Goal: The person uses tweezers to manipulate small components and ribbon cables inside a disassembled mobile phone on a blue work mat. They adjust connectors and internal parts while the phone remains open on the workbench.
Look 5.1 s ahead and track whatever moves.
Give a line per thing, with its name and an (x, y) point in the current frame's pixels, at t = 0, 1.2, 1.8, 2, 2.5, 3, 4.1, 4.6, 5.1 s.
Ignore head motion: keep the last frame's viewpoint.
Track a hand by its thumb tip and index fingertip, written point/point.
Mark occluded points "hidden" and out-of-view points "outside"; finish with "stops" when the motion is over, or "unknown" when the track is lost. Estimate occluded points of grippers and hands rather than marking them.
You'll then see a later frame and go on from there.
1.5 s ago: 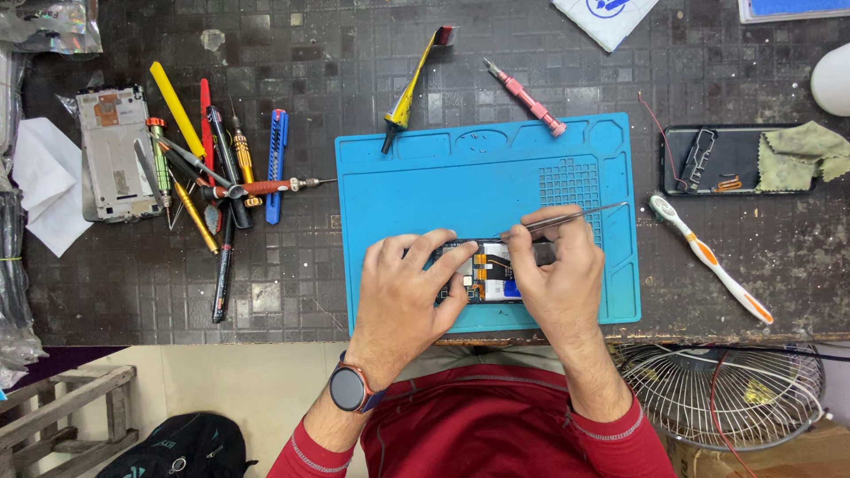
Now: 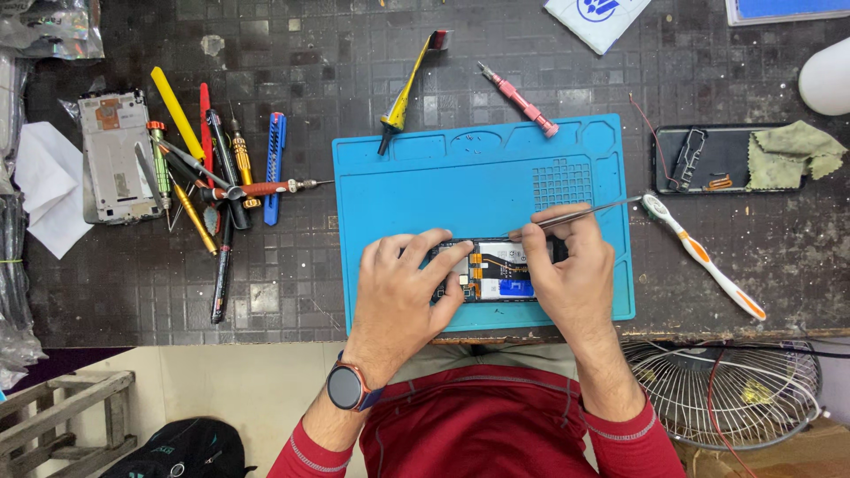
metal tweezers: (575, 215) (573, 221) (581, 219) (583, 213) (585, 218) (590, 220) (596, 219) (587, 216) (593, 221)
right hand: (530, 226)/(541, 217) (530, 227)/(540, 222) (534, 226)/(545, 220) (537, 227)/(547, 220) (542, 226)/(553, 220) (544, 226)/(556, 221) (547, 228)/(558, 221) (541, 228)/(554, 221) (548, 229)/(560, 222)

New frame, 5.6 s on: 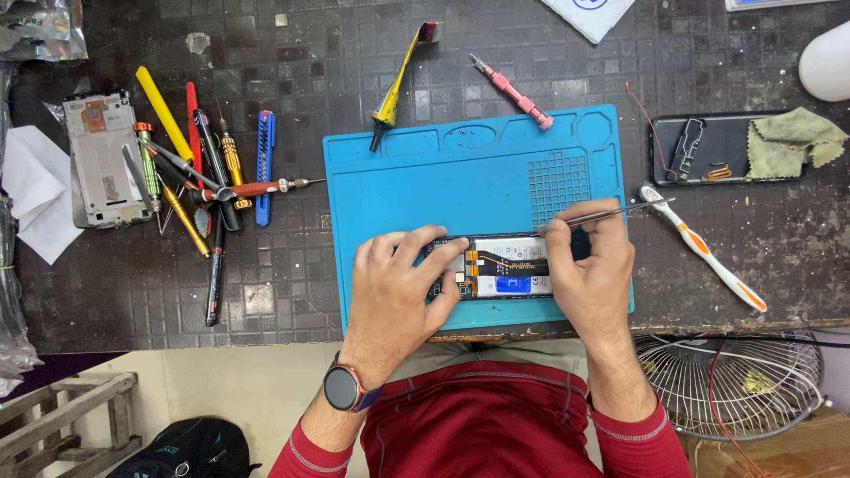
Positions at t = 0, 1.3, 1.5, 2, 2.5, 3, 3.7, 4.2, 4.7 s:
metal tweezers: (604, 214) (632, 212) (632, 212) (635, 213) (608, 211) (605, 208) (620, 205) (672, 220) (659, 217)
right hand: (555, 224)/(566, 218) (582, 220)/(590, 215) (581, 219)/(589, 215) (579, 219)/(589, 214) (558, 218)/(569, 213) (552, 216)/(564, 218) (564, 215)/(571, 216) (626, 223)/(619, 223) (608, 218)/(615, 213)

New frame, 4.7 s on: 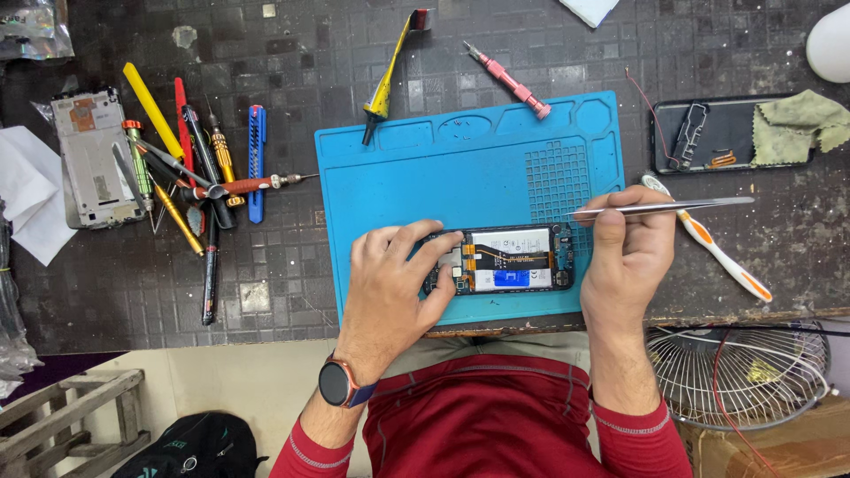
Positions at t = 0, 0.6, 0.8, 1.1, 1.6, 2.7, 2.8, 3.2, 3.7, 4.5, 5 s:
metal tweezers: (660, 207) (648, 207) (635, 226) (610, 239) (611, 215) (532, 210) (534, 208) (543, 206) stops
left hand: (444, 272)/(454, 238) (446, 271)/(445, 232) (451, 272)/(449, 238) (509, 274)/(500, 247) (447, 238)/(438, 235) (459, 237)/(434, 217) stops
right hand: (607, 209)/(615, 203) (594, 211)/(606, 202) (574, 236)/(587, 221) (548, 257)/(559, 238) (552, 226)/(564, 215) (485, 224)/(498, 219) (485, 224)/(499, 218) (493, 221)/(503, 217) stops

